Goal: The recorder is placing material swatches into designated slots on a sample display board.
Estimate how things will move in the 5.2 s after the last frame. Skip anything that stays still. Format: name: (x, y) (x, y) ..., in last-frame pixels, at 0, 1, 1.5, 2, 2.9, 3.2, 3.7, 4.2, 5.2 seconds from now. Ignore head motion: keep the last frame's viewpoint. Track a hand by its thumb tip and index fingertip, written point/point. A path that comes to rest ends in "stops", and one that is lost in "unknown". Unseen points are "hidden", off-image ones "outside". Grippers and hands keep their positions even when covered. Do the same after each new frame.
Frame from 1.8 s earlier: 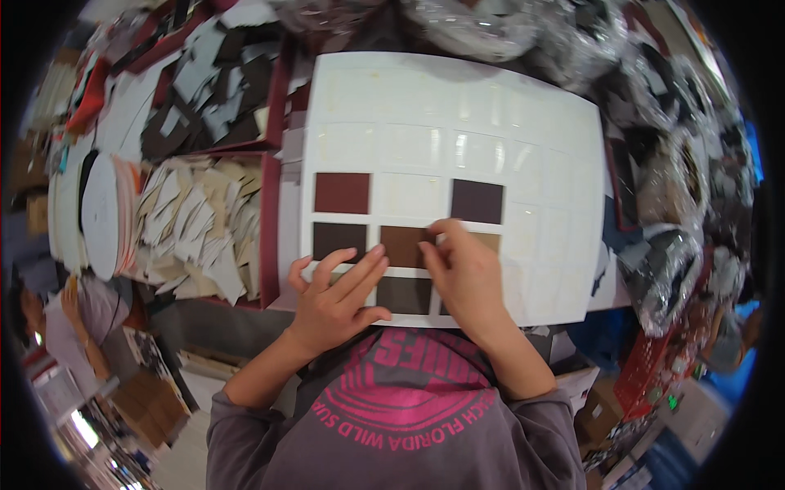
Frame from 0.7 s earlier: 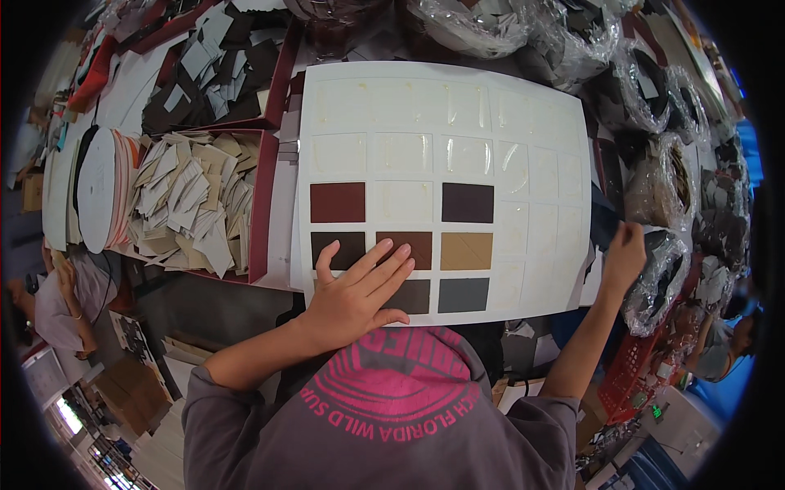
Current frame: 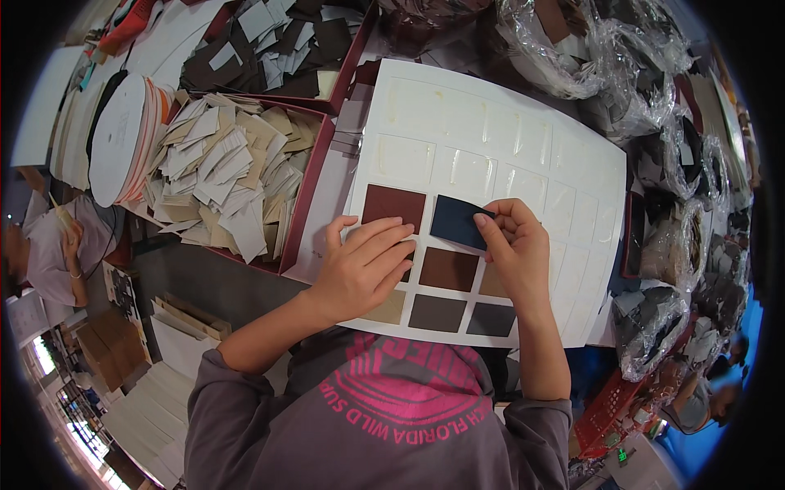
white sample board: (488, 202) (488, 202) (497, 222) (486, 161) outside stops
navy blue swatch: (460, 222) (451, 222) outside outside outside outside hidden hidden hidden
white sample board: hidden (113, 133) (113, 133) (113, 133) (107, 125) (123, 126) (150, 134) (471, 146) (497, 203)
left hand: (402, 262)/(410, 246) (430, 303)/(429, 236) (337, 194)/(344, 176) (263, 146)/(274, 130) (149, 113)/(139, 108) (112, 233)/(121, 229) (202, 245)/(186, 182) (419, 362)/(439, 308) (373, 299)/(382, 306)
right hand: (479, 218)/(486, 216) (481, 221)/(500, 202) (597, 297)/(612, 291) (634, 335)/(623, 300) (590, 280)/(580, 264) (587, 270)/(573, 258) (503, 271)/(477, 258) (590, 298)/(580, 282) (655, 302)/(664, 300)

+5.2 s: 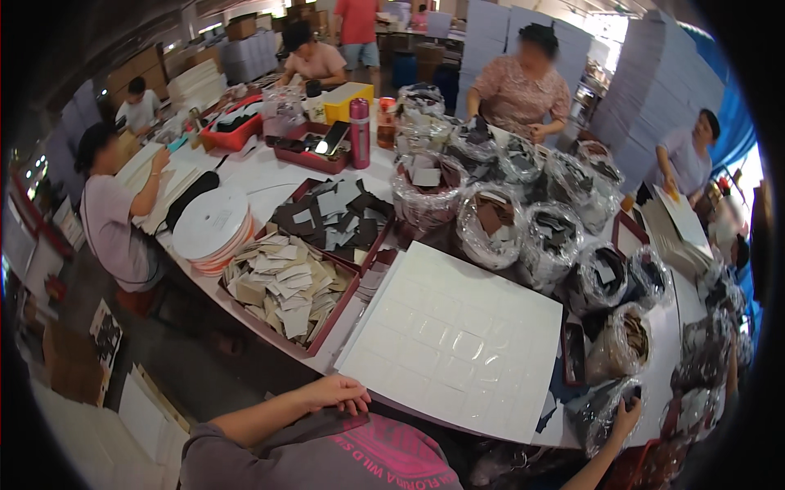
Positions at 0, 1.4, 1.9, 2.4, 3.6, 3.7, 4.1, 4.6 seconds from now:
slate grey swatch: hidden hidden (646, 383) (450, 405) (447, 395) stops
beige swatch: hidden hidden (281, 265) (374, 415) (419, 431) (419, 431) (408, 417) (365, 362)
left hand: (363, 390)/(367, 400) (289, 283)/(287, 278) (268, 263)/(270, 255) (373, 400)/(377, 400) (406, 422)/(410, 421) (407, 422)/(412, 419) (387, 407)/(392, 405) (349, 360)/(348, 358)
right hand: (622, 402)/(633, 398) (652, 396)/(656, 400) (652, 390)/(658, 384) (467, 407)/(469, 405) (459, 401)/(473, 392) (459, 401)/(473, 391) (462, 406)/(469, 395) (464, 407)/(470, 393)

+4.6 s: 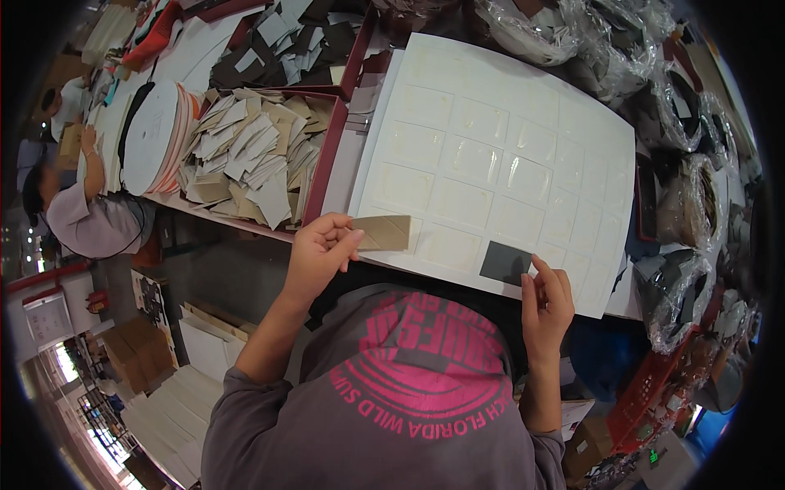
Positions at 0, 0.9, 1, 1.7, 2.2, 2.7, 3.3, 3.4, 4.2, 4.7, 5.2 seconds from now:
dark brown swatch: hidden hidden hidden hidden hidden (363, 103) (405, 193) (406, 192) (407, 190) (409, 184) (406, 183)
left hand: (359, 234)/(358, 229) (372, 231)/(362, 210) (373, 232)/(362, 211) (389, 297)/(394, 238) (319, 47)/(316, 22) (333, 99)/(328, 89) (389, 187)/(384, 183) (389, 187)/(384, 183) (393, 182)/(385, 184) (403, 244)/(404, 197) (420, 272)/(413, 203)
right hand: (528, 278)/(535, 258) (523, 279)/(525, 263) (523, 279)/(526, 263) (524, 272)/(525, 258) (558, 268)/(564, 250) (711, 234)/(711, 237) (707, 228)/(708, 222) (707, 227)/(707, 221) (708, 226)/(707, 219) (716, 223)/(715, 223) (717, 196)/(722, 185)

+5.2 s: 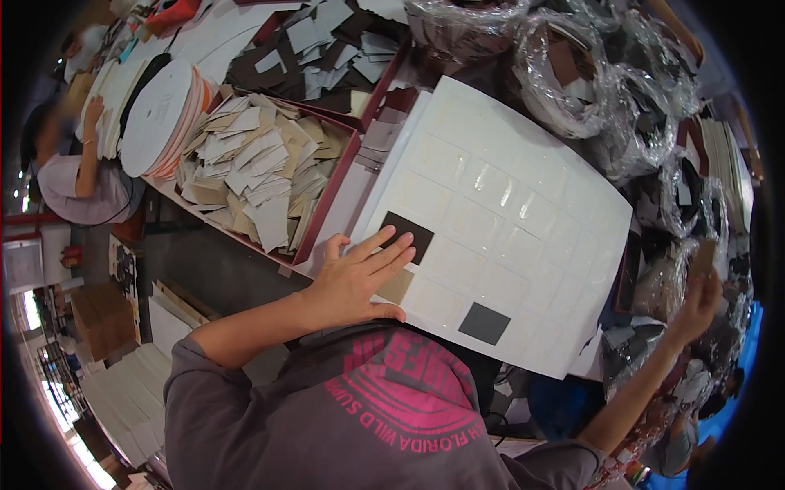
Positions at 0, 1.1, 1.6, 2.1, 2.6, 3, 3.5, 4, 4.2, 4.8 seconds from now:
golden tan swatch: (703, 260) (504, 286) stops
dark purple swatch: hidden hidden hidden hidden hidden (639, 226) (527, 249) (522, 245) stops
left hand: (404, 318)/(408, 252) (469, 330)/(479, 295) (477, 336)/(481, 284) (478, 323)/(480, 280) (499, 114)/(500, 101) outside outside outside outside (412, 163)/(411, 152)
right hand: (696, 279)/(703, 270) (521, 285)/(520, 283) (515, 289)/(532, 276) (552, 275)/(568, 262) (683, 202)/(686, 195) (646, 253)/(650, 246) (538, 262)/(539, 263) (532, 260)/(547, 249) stops

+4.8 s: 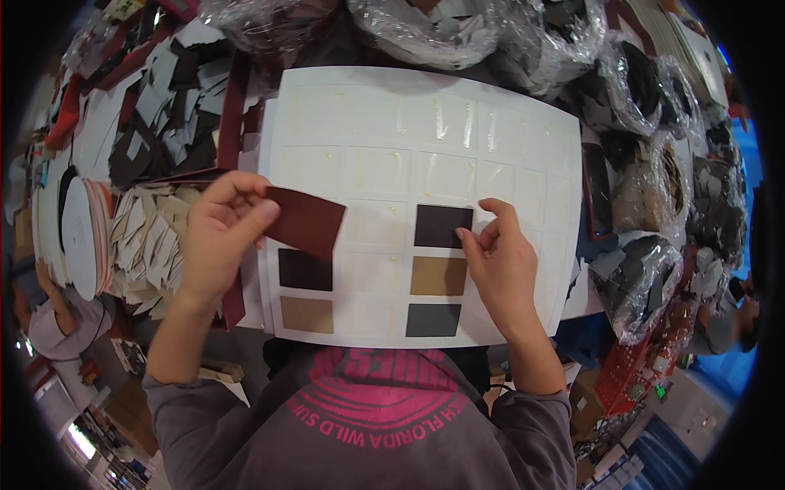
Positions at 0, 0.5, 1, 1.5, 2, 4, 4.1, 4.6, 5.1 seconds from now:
reddish-brown swatch: hidden hidden hidden hidden hidden (336, 358) (345, 362) (356, 353) hidden
left hand: (272, 198)/(268, 185) (282, 203)/(281, 202) (292, 208)/(287, 210) (292, 208)/(285, 207) (303, 239)/(294, 218) (312, 353)/(312, 352) (320, 358)/(321, 356) (337, 356)/(337, 354) (336, 353)/(336, 354)
right hand: (466, 234)/(483, 209) (484, 240)/(503, 216) (481, 245)/(495, 220) (483, 247)/(494, 224) (490, 247)/(500, 225) (404, 317)/(409, 312) (404, 316)/(408, 311) (401, 313)/(407, 308) (398, 313)/(408, 296)

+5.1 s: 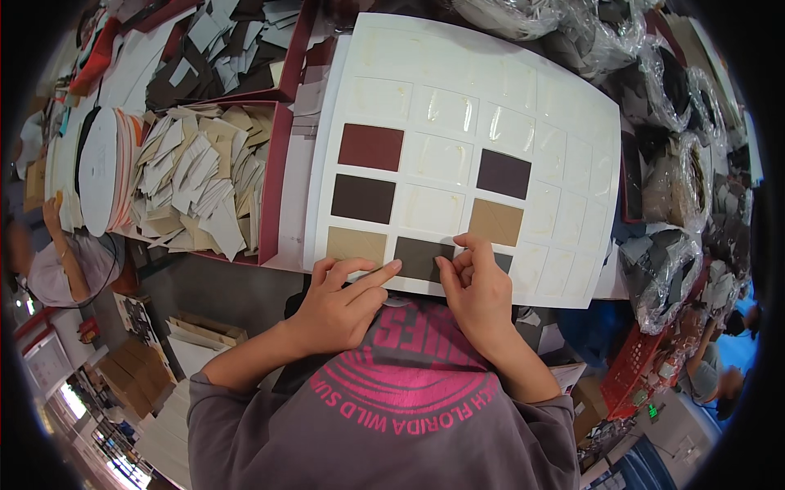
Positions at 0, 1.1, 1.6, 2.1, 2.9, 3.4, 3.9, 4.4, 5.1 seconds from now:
navy blue swatch: hidden hidden (623, 218) (631, 221) (598, 190) (442, 161) (439, 159) (434, 159) (433, 153)
left hand: (374, 301)/(374, 301) (403, 206)/(395, 203) (404, 200)/(397, 204) (407, 201)/(398, 205) (406, 211)/(396, 198) (424, 284)/(415, 228) (426, 250)/(413, 178) (428, 230)/(402, 176) (366, 170)/(359, 136)
right hand: (443, 262)/(458, 243) (608, 211)/(616, 209) (633, 220)/(632, 219) (641, 233)/(647, 224) (614, 214)/(622, 197) (471, 160)/(474, 157) (465, 157)/(470, 156) (459, 163)/(472, 139) (596, 243)/(605, 237)

